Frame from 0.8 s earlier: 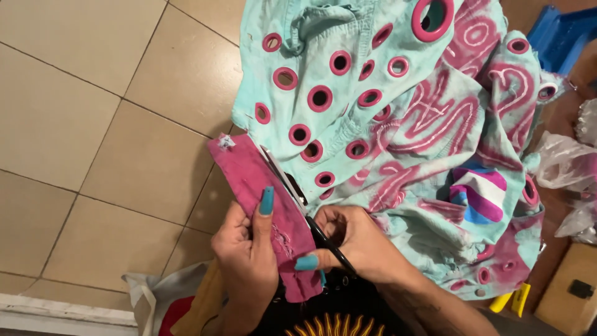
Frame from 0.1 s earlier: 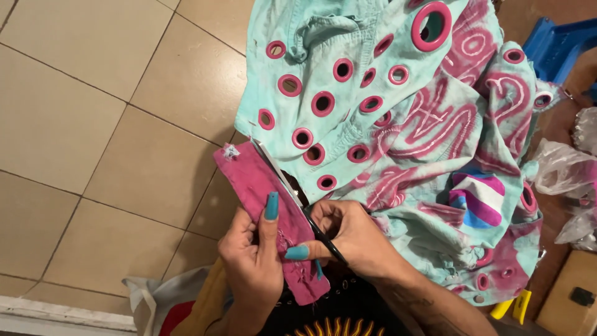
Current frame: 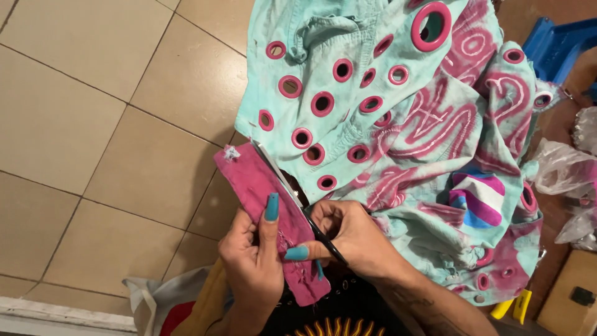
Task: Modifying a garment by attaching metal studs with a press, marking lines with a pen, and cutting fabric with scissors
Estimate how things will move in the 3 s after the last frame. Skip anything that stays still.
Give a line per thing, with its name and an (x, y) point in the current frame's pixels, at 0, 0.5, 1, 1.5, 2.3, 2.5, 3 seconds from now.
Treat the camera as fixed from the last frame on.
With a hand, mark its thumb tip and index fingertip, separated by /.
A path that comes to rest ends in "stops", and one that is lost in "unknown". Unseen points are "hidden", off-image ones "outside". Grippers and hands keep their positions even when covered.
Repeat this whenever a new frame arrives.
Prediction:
pink fabric strip: (273, 220) (273, 225) (273, 229) (273, 231) (273, 240) stops
black-handled scissors: (304, 208) (297, 201) (292, 198) (291, 199) stops
left hand: (270, 214)/(277, 218) (266, 218)/(276, 217) (265, 219)/(275, 219) (265, 219)/(274, 226) (261, 228)/(268, 216) (265, 229)/(275, 219) (265, 232)/(275, 219)
right hand: (289, 251)/(325, 237) (288, 247)/(328, 224) (287, 244)/(324, 216) (287, 243)/(323, 217) (286, 246)/(317, 213) (284, 247)/(318, 214) (282, 249)/(315, 221)

